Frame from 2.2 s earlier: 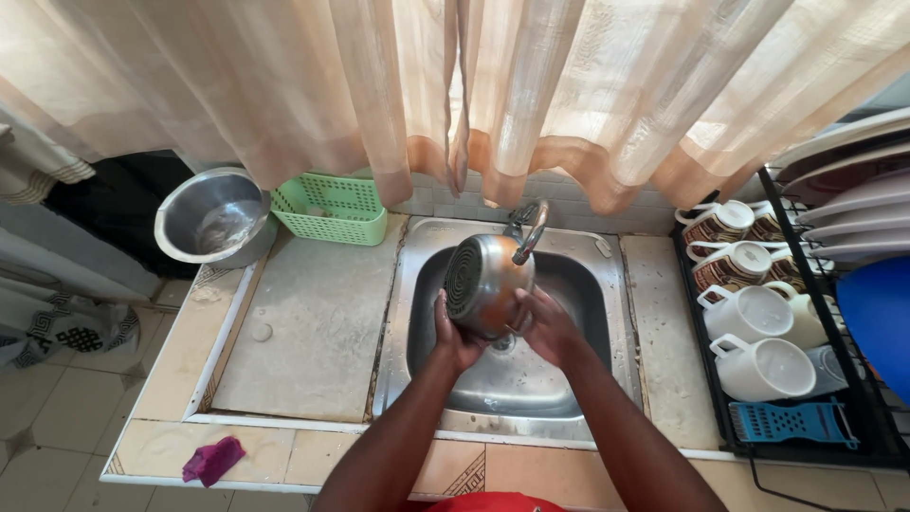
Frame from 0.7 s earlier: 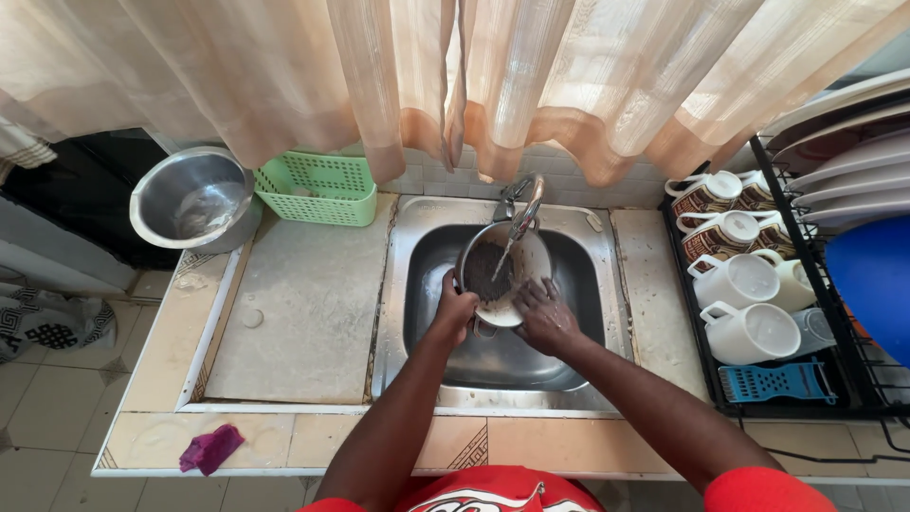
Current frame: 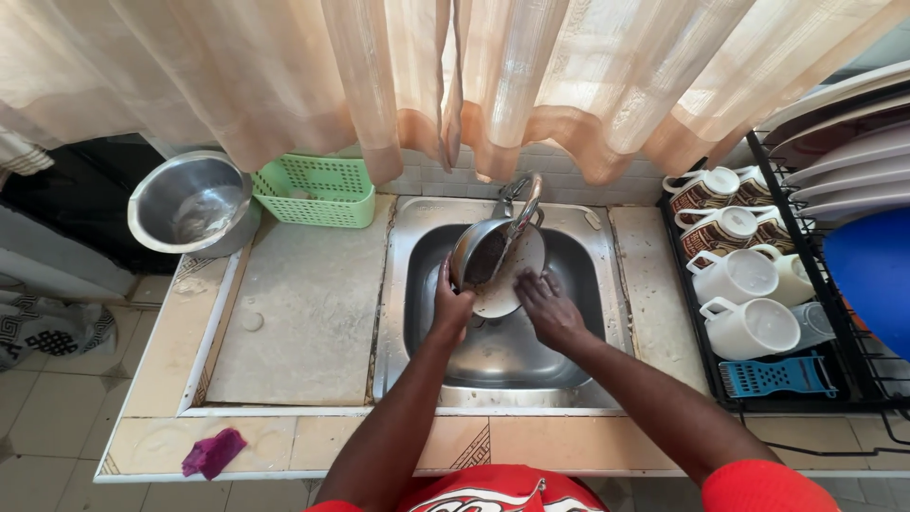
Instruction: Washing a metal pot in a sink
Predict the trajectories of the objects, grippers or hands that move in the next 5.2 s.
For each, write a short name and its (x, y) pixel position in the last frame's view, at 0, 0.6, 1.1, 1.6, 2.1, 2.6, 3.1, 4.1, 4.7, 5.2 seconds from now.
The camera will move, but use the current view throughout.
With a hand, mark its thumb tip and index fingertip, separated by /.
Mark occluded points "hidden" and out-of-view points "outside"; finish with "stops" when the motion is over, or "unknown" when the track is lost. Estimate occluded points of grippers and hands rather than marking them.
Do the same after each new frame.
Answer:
two-handled metal pot: (496, 266) (498, 269) (500, 266) (522, 283) (504, 271) (501, 277) (496, 280) (505, 311) (519, 302) (521, 303)
wide-rimmed handleless metal pot: (193, 205) (193, 205) (193, 205) (193, 205) (193, 205) (193, 205) (193, 205) (193, 205) (193, 205) (165, 209)
left hand: (469, 290)/(447, 252) (468, 298)/(447, 258) (471, 289)/(480, 287) (476, 273)/(497, 309) (448, 270)/(467, 280) (445, 264)/(477, 281) (447, 259)/(454, 275) (539, 366)/(536, 346) (227, 259)/(218, 236) (149, 251)/(146, 243)
right hand: (534, 319)/(514, 285) (504, 320)/(493, 313) (577, 254)/(566, 254) (570, 236)/(555, 231) (544, 232)/(541, 243) (550, 249)/(554, 281) (537, 259)/(520, 268) (536, 305)/(539, 293) (554, 309)/(549, 287) (554, 310)/(555, 291)

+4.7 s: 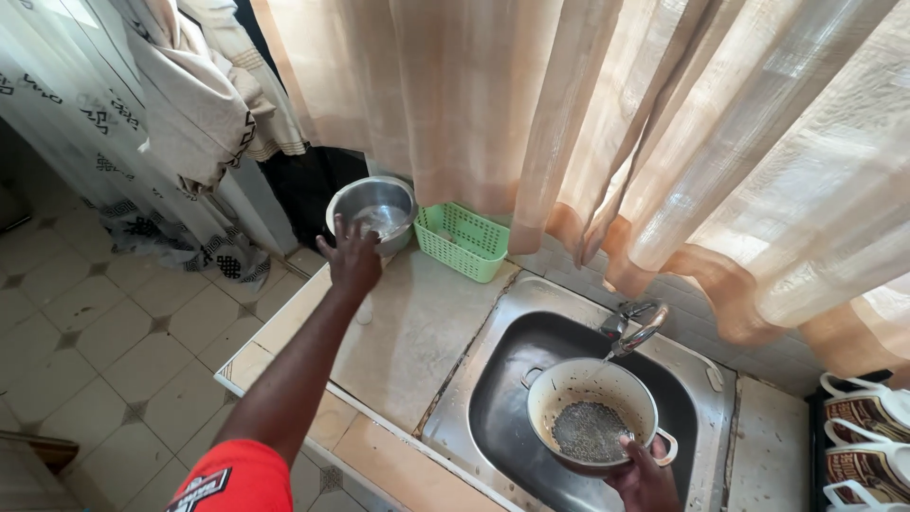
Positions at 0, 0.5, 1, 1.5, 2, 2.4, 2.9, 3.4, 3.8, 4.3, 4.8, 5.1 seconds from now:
two-handled metal pot: (591, 414) (594, 416) (591, 404) (681, 421) (737, 440) (751, 446) (769, 477) (753, 485) (720, 485) (672, 484) (624, 475) (615, 474)
wide-rimmed handleless metal pot: (371, 215) (357, 207) (504, 323) (531, 363) (597, 423) (626, 435) (594, 430) (567, 437) (568, 431) (620, 449) (619, 457) (611, 463)
left hand: (373, 258)/(376, 239) (335, 230)/(336, 225) (466, 345)/(469, 343) (494, 370)/(499, 369) (555, 424)/(566, 426) (582, 429)/(605, 436) (547, 426)/(557, 430) (516, 427)/(530, 429) (522, 436)/(535, 441) (590, 499)/(603, 484) outside/(626, 510) outside/(610, 495)
right hand: (626, 440)/(631, 416) (627, 441)/(635, 422) (613, 429)/(630, 419) (697, 471)/(749, 449) outside/(841, 499) outside outside outside outside (692, 509)/(722, 507) outside outside/(659, 484)

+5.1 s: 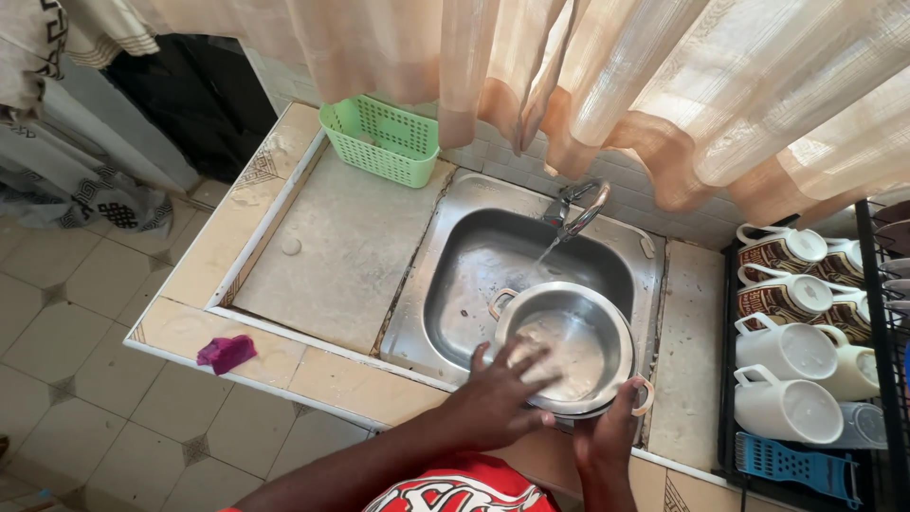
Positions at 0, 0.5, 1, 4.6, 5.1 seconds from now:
two-handled metal pot: (567, 356) (502, 338) (445, 341) hidden hidden
wide-rimmed handleless metal pot: (563, 347) (498, 333) (437, 340) hidden hidden
left hand: (553, 421)/(565, 376) (455, 349)/(456, 338) (410, 368)/(414, 336) unknown
right hand: (641, 380)/(606, 355) (580, 363)/(550, 332) (555, 245)/(536, 235) (176, 248)/(195, 275) (275, 216)/(291, 250)

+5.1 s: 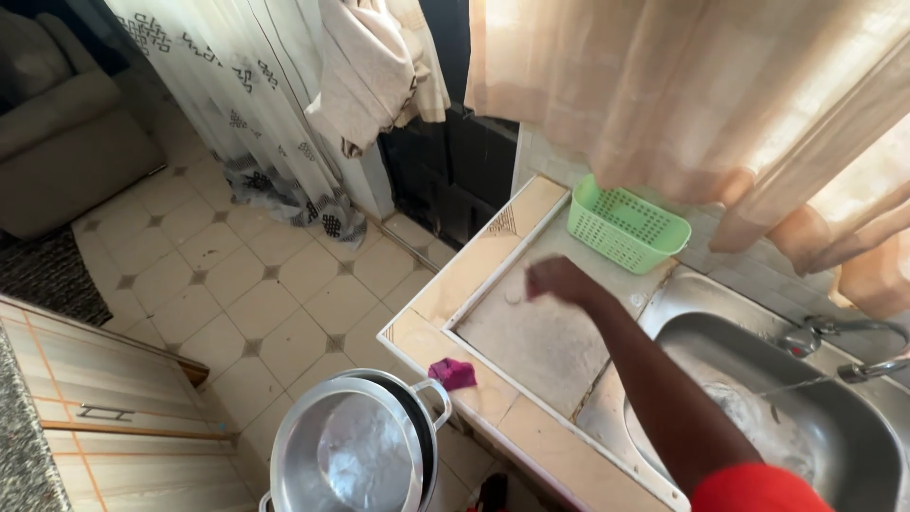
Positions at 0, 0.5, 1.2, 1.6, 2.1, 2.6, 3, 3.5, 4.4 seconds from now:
two-handled metal pot: hidden (397, 371) (492, 212) (501, 202) (511, 209) stops
wide-rimmed handleless metal pot: hidden (391, 371) (489, 205) (501, 196) (512, 202) stops
right hand: (521, 264)/(521, 295) (665, 343)/(651, 353) outside (798, 437)/(774, 429) (758, 350)/(762, 338) (797, 333)/(794, 361) (819, 340)/(809, 375) (775, 334)/(780, 358) (769, 354)/(729, 354)

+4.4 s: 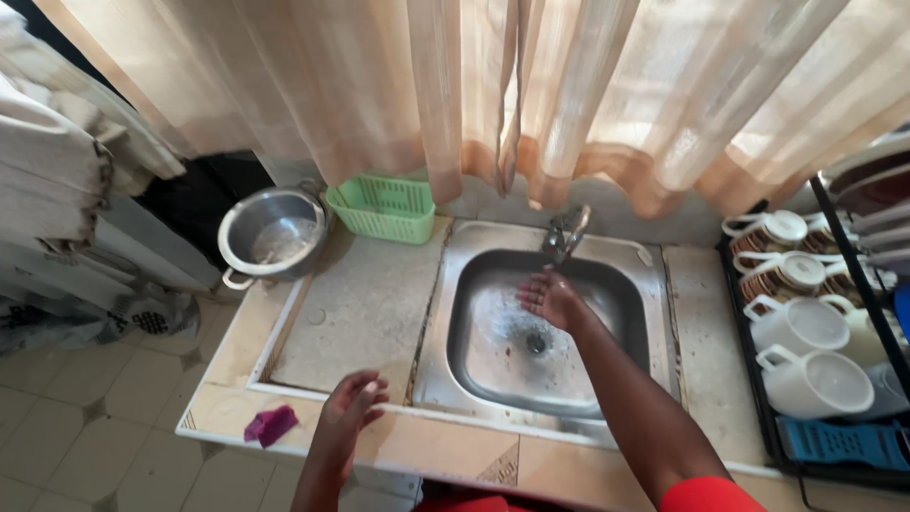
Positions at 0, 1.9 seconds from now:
left hand: (371, 386)/(377, 378) (467, 355)/(485, 333)
right hand: (548, 265)/(528, 277) (574, 378)/(566, 349)

